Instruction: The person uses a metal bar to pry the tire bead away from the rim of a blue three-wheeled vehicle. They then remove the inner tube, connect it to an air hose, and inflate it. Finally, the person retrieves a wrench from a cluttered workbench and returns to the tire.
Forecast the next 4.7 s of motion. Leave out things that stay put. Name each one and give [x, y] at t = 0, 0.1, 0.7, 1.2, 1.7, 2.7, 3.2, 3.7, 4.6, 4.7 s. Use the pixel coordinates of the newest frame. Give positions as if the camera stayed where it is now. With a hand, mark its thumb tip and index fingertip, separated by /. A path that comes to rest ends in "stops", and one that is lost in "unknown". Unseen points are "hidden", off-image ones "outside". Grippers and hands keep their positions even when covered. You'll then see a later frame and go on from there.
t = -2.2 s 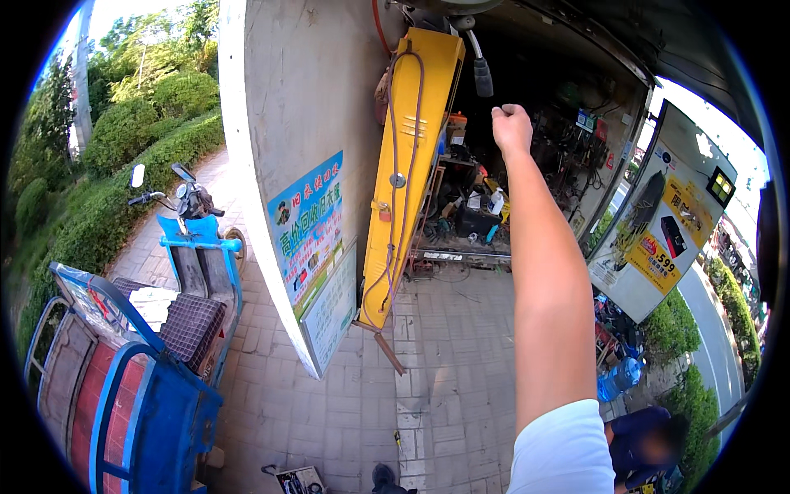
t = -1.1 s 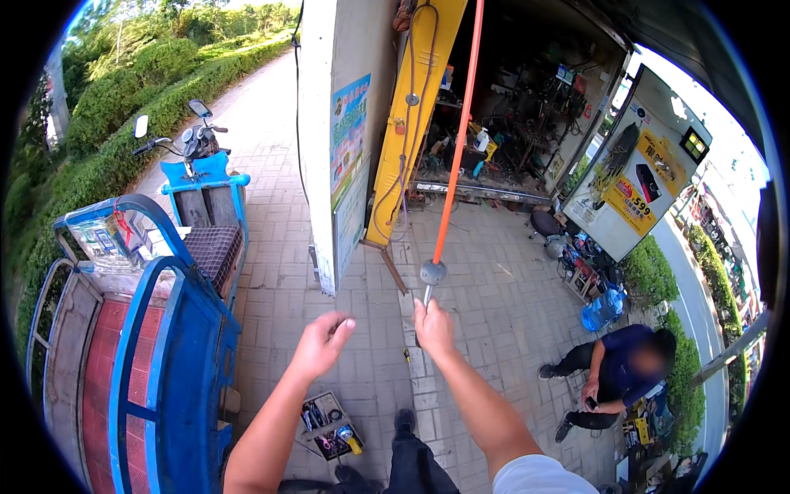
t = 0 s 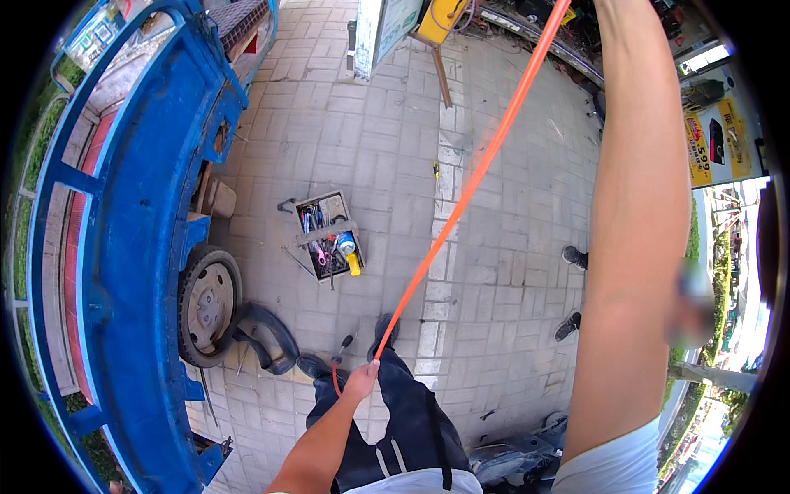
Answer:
orange air hose with coupler: [451, 222] [434, 219] [431, 247] [432, 309] [386, 314] [459, 253] [457, 183] [405, 101] hidden hidden
left hand: [376, 361]/[373, 376] [366, 356]/[365, 370] [322, 320]/[313, 326] [341, 299]/[336, 296] [339, 299]/[340, 292] [411, 351]/[402, 348] [470, 171]/[462, 161] [439, 45]/[440, 62] [521, 35]/[517, 42] [522, 29]/[517, 36]

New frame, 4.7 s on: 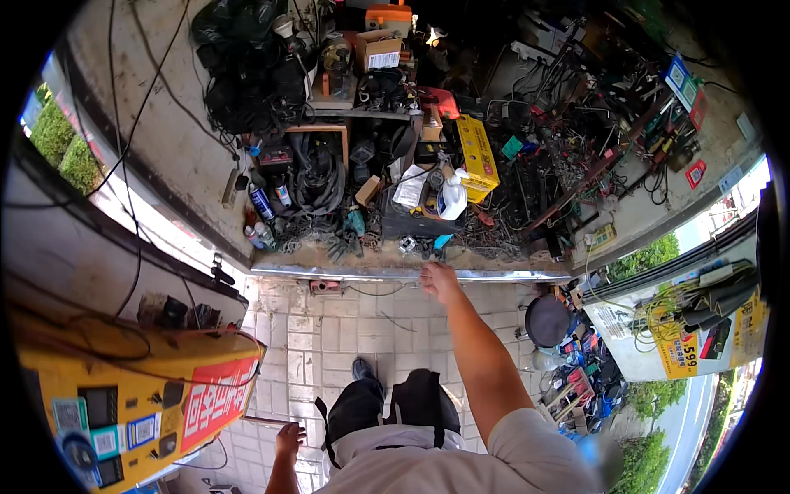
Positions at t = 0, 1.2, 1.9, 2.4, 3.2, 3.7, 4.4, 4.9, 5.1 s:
tire inflator gun with gauge and black hose: hidden [381, 180] [288, 243] outside hidden hidden hidden outside outside
left hand: [294, 431]/[297, 430] [387, 484]/[392, 485] [404, 484]/[407, 481] outside unknown
right hand: [422, 268]/[420, 272] [387, 174]/[383, 176] [303, 251]/[306, 262] outside outside outside outside outside outside

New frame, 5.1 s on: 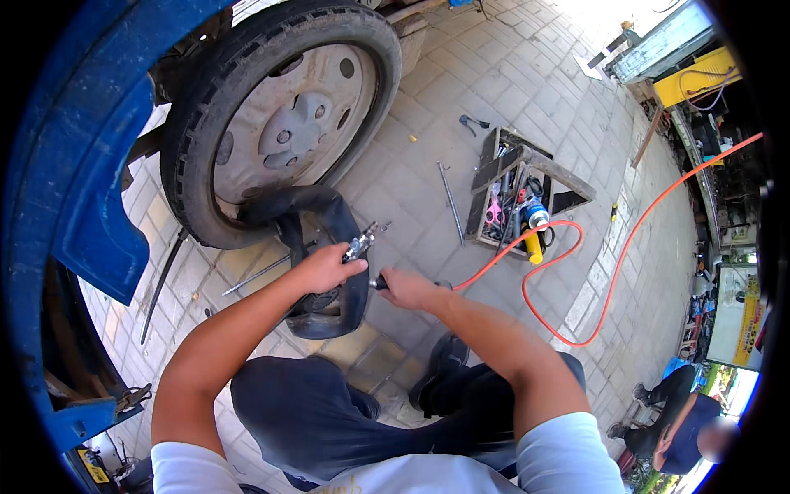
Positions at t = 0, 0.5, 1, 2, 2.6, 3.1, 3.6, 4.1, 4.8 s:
orange air hose with coupler: [568, 342] [588, 281] [586, 251] [600, 266] [570, 314] stops
tire inflator gun with gauge and black hose: [354, 252] [332, 264] [342, 290] [415, 273] [409, 329] [431, 316] [430, 316] [428, 316] [419, 317]
black rubber inner tube: [323, 247] [323, 247] [323, 247] [323, 247] [323, 247] [323, 247] [323, 258] [318, 273] [316, 287]
left hand: [361, 266]/[345, 267] [332, 278]/[320, 265] [331, 305]/[326, 291] [231, 322]/[228, 314] [309, 264]/[302, 255] [290, 256]/[289, 249] [303, 229]/[295, 211] [280, 277]/[283, 274] [265, 274]/[271, 270]
right hand: [383, 300]/[385, 285] [409, 266]/[416, 249] [401, 302]/[410, 283] [474, 286]/[477, 281] [335, 263]/[331, 253] [382, 233]/[374, 232] [403, 230]/[382, 231] [390, 217]/[356, 227] [265, 204]/[265, 206]

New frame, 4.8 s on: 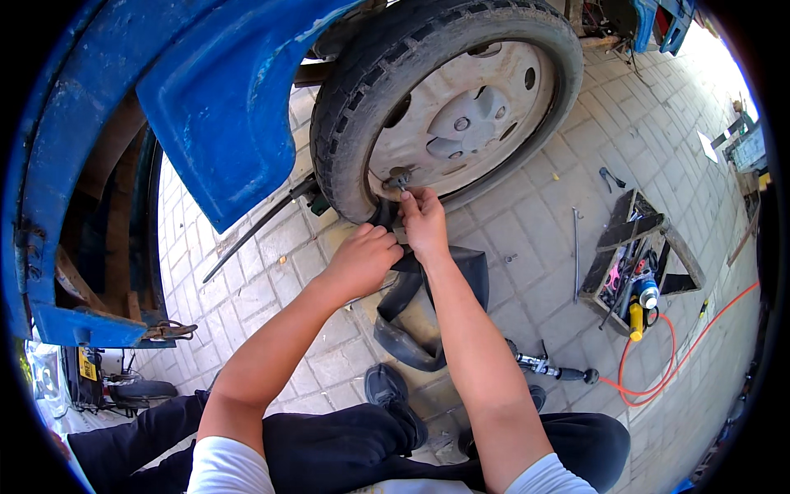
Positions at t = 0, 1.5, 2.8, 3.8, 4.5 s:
orange air hose with coupler: [639, 401] [639, 401] [634, 403] [640, 402] [666, 388]
tire inflator gun with gauge and black hose: [523, 361] [519, 359] [573, 361] [597, 335] [675, 292]
black rubber inner tube: [426, 296] [443, 288] [444, 280] [362, 305] [549, 371]
left hand: [383, 264]/[391, 262] [411, 300]/[406, 295] [473, 289]/[492, 281] [305, 381]/[335, 357] [427, 444]/[442, 412]
right hand: [406, 192]/[404, 195] [523, 374]/[538, 339] [557, 365]/[560, 359] [578, 336]/[579, 329] [653, 287]/[645, 290]

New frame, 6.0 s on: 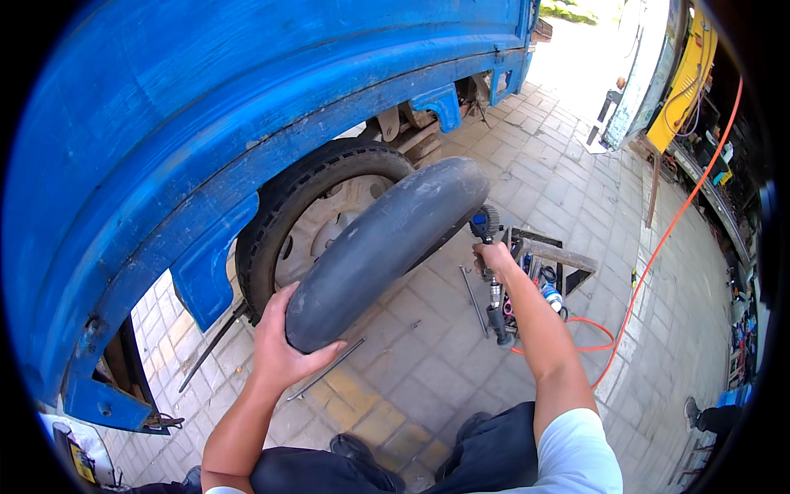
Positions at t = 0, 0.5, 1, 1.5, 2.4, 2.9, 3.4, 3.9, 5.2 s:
tire inflator gun with gauge and black hose: [489, 241] [470, 270] [461, 288] [390, 315] stops
black rubber inner tube: [389, 247] [377, 224] [371, 208] [410, 228] [401, 251] [386, 263] [382, 266] [386, 270] [399, 294]
left hand: [340, 345]/[297, 285] [348, 329]/[298, 260] [356, 285]/[314, 214] [355, 334]/[329, 274] [331, 339]/[312, 303] [332, 310]/[336, 283] [331, 312]/[333, 305] [332, 322]/[339, 302] [349, 407]/[358, 351]
right hand: [475, 245]/[476, 254] [462, 278]/[466, 285] [452, 298]/[459, 302] [451, 240]/[444, 237] [483, 194]/[461, 197] [480, 194]/[456, 196] [483, 193]/[456, 195] [484, 200]/[458, 201] [402, 349]/[394, 277]

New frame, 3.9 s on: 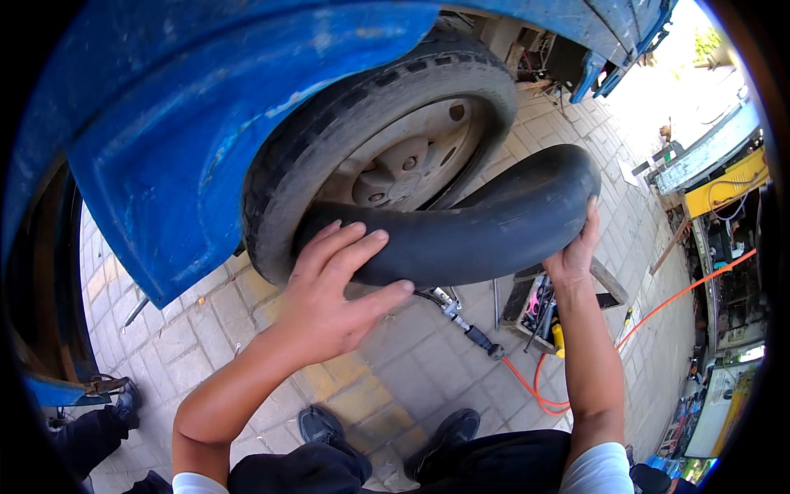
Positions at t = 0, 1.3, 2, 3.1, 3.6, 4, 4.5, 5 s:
black rubber inner tube: [469, 241] [495, 285] [433, 343] [417, 294] [423, 292] [420, 304] [397, 318] [460, 327]
wheel with black tire and gray rim: [390, 170] [410, 175] [415, 178] [393, 172] stops
left hand: [375, 298]/[406, 277] [356, 404]/[386, 335] [353, 473]/[377, 446] [365, 400]/[346, 347] [382, 408]/[362, 362] [393, 411]/[365, 355] [328, 418]/[326, 316] outside/[376, 337]
right hand: [595, 198]/[561, 183] [549, 398]/[531, 272] [495, 372]/[441, 337] [478, 220]/[470, 215] [383, 337]/[394, 324] [463, 283]/[469, 284] [489, 277]/[496, 241] [500, 259]/[515, 218]

